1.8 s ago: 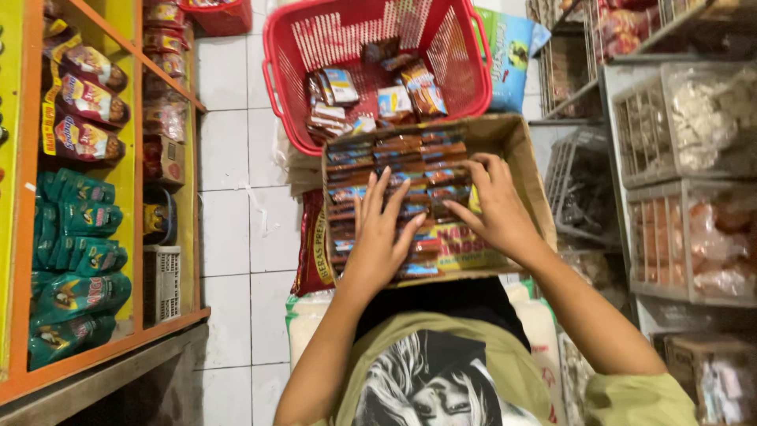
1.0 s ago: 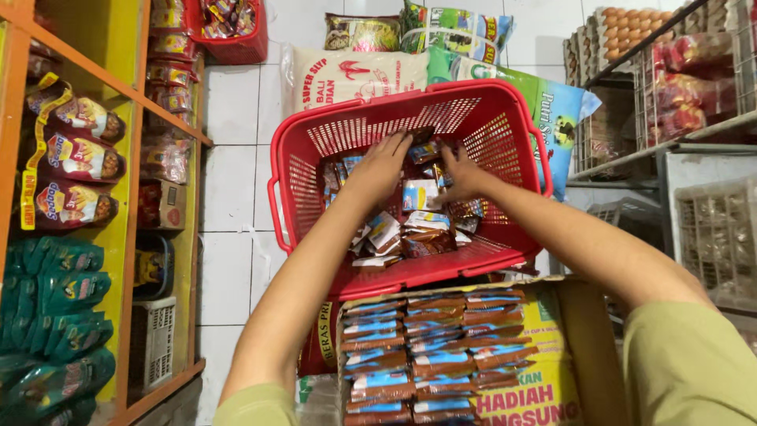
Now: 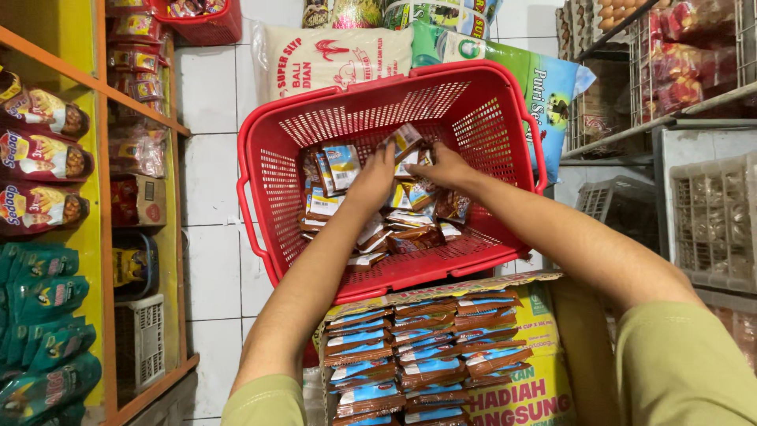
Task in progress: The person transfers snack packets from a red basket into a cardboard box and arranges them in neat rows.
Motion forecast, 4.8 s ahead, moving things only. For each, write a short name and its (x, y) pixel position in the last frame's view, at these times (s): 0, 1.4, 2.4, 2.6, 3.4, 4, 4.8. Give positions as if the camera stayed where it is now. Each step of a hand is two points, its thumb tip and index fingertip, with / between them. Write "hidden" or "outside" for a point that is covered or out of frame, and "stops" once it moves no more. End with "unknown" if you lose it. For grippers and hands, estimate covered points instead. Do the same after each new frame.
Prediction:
brown and blue snack packet: (408, 166) outside outside outside outside (500, 379) hidden
brown and blue snack packet: hidden (472, 415) outside outside outside outside outside
brown Malkist snack packet: (400, 144) (419, 425) outside stops
left hand: (392, 177)/(389, 143) outside/(385, 398) outside outside/(409, 418) outside outside outside
right hand: (404, 169)/(430, 147) outside/(500, 384) outside outside outside (497, 389)/(532, 356) outside

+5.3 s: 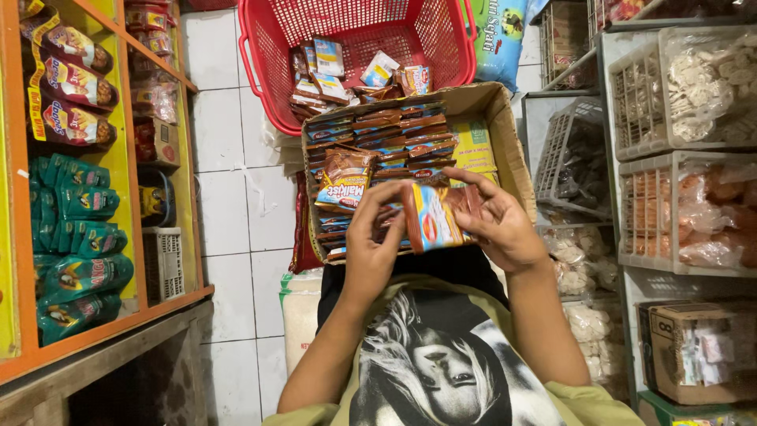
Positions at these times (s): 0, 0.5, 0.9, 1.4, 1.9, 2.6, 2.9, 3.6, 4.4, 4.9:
brown and blue snack packet: (438, 215) (453, 191) (433, 189) hidden hidden hidden hidden hidden hidden hidden
brown Malkist snack packet: (345, 180) (345, 180) (351, 180) (366, 183) (459, 171) (437, 184) (439, 194) hidden hidden hidden
brown Malkist snack packet: hidden hidden hidden hidden (350, 175) (363, 175) (375, 182) (480, 185) (435, 182) (437, 188)
left hand: (404, 213)/(406, 185) (419, 216)/(411, 186) (375, 215)/(343, 173) (379, 217)/(355, 178) (428, 231)/(387, 173) (373, 201)/(337, 158) (362, 189)/(346, 159) (397, 200)/(391, 188) stops
right hand: (461, 222)/(454, 174) (466, 207)/(470, 183) (439, 193)/(454, 166) (444, 192)/(473, 149) (452, 196)/(462, 161) (442, 203)/(443, 178) (438, 202)/(452, 157) (476, 201)/(489, 185) (441, 209)/(447, 174) (433, 211)/(448, 174)

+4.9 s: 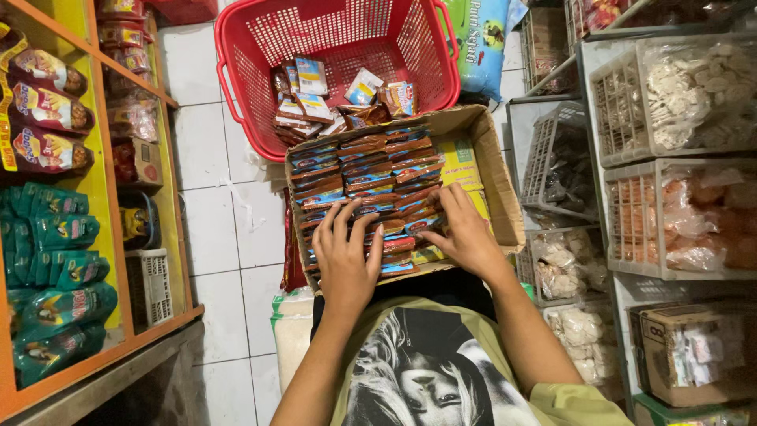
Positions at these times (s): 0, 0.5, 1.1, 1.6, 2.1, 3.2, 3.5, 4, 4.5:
bunch of brown Malkist snack packets: hidden hidden (315, 114) (317, 111) (374, 59) (591, 246) (582, 243) (569, 237) (559, 226)
brown Malkist snack packet: hidden hidden hidden hidden hidden (593, 262) (587, 258) (580, 253) (593, 234)
left hand: (380, 231)/(371, 216) (306, 177)/(297, 162) (309, 139)/(287, 84) (304, 115)/(310, 99) (342, 78)/(350, 61) (582, 257)/(556, 217) (574, 267)/(552, 225) (560, 243)/(542, 222) (539, 235)/(532, 202)
right hand: (420, 233)/(433, 196) (406, 178)/(409, 139) (339, 111)/(313, 74) (334, 120)/(305, 78) (416, 87)/(419, 15) (588, 267)/(598, 245) (588, 260)/(591, 246) (579, 258)/(577, 244) (586, 244)/(582, 229)

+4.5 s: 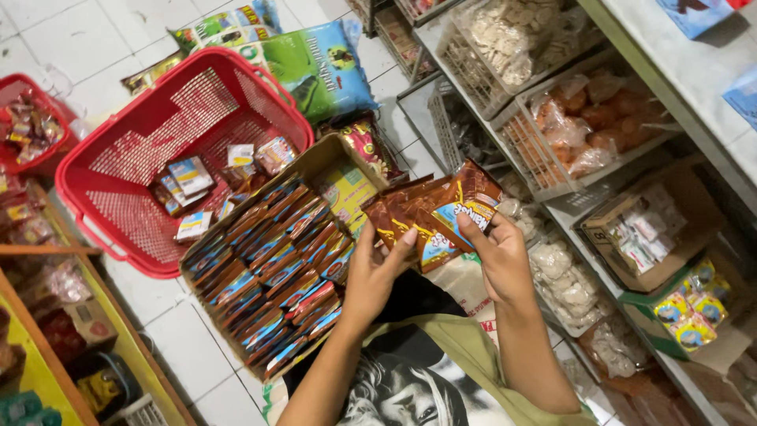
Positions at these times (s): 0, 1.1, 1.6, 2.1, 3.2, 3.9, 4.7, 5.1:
bunch of brown Malkist snack packets: (428, 218) (241, 292) (252, 294) (261, 292) (234, 291) stops
brown Malkist snack packet: (467, 207) (337, 265) (330, 259) (333, 259) hidden hidden hidden hidden
brown Malkist snack packet: hidden (267, 285) (275, 284) (283, 282) (359, 241) (341, 276) (334, 274) hidden
left hand: (411, 236)/(400, 205) (252, 305)/(227, 282) (262, 305)/(239, 281) (272, 306)/(247, 278) (246, 308)/(233, 288) (241, 311)/(232, 293) (245, 311)/(238, 292) (250, 310)/(240, 290)
right hand: (464, 219)/(459, 206) (361, 272)/(344, 262) (353, 273)/(328, 251) (347, 271)/(331, 232) (363, 262)/(359, 237) (354, 274)/(333, 262) (346, 279)/(323, 255) (331, 274)/(326, 238)

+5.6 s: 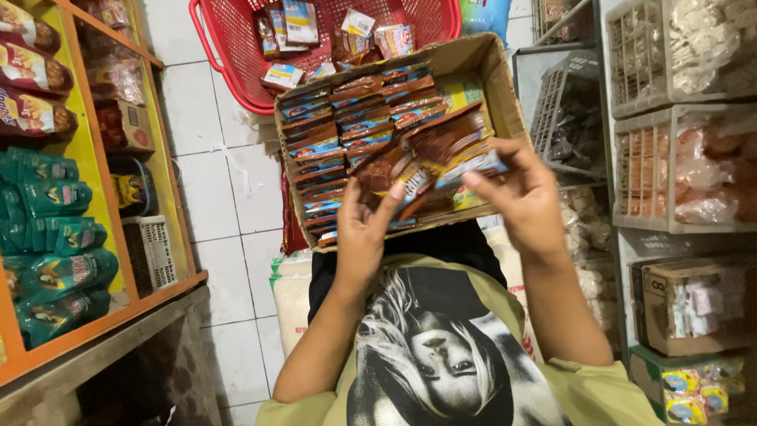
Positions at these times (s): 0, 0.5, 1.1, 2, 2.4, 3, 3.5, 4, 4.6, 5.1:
bunch of brown Malkist snack packets: (390, 175) (361, 169) (435, 181) (434, 206) (429, 211) (444, 225) stops
brown Malkist snack packet: (455, 147) (434, 204) hidden hidden hidden hidden hidden hidden hidden hidden
left hand: (394, 190)/(386, 167) (359, 182)/(350, 162) (433, 202)/(424, 176) (416, 205)/(418, 191) (409, 227)/(406, 215) (366, 202)/(362, 183) (334, 206)/(322, 162) (328, 199)/(314, 159) (339, 201)/(324, 164) (338, 200)/(320, 163)
right hand: (472, 178)/(486, 150) (445, 211)/(435, 194) (454, 198)/(454, 173) (463, 219)/(448, 202) (452, 217)/(442, 208) (480, 155)/(467, 144) (475, 146)/(445, 148) (472, 113)/(445, 114) (464, 76)/(436, 80) (455, 82)/(428, 88)

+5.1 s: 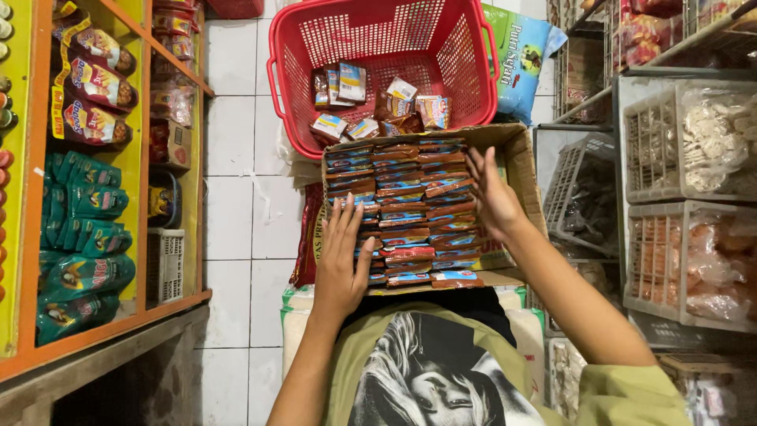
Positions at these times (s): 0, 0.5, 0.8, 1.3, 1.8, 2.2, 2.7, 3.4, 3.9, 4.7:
handful of brown, blue and white snack packets: hidden hidden hidden hidden (351, 80) (348, 81) (340, 61) (365, 213) (357, 209) (357, 209)
handful of brown and blue snack packets: (432, 112) (432, 112) (432, 112) (432, 112) (432, 112) (421, 119) (414, 61) (444, 216) (440, 233) (495, 242)
left hand: (370, 241)/(359, 205) (365, 218)/(348, 177) (343, 79)/(350, 49) (364, 99)/(352, 66) (355, 83)/(343, 75) (352, 82)/(338, 76) (347, 67)/(326, 62) (369, 222)/(332, 191) (384, 239)/(373, 213) (381, 256)/(372, 228)
right hand: (488, 151)/(460, 149) (477, 148)/(483, 127) (412, 91)/(408, 51) (392, 110)/(399, 91) (411, 108)/(412, 83) (418, 132)/(416, 101) (404, 76)/(406, 54) (445, 212)/(455, 180) (460, 224)/(461, 206) (515, 220)/(504, 209)

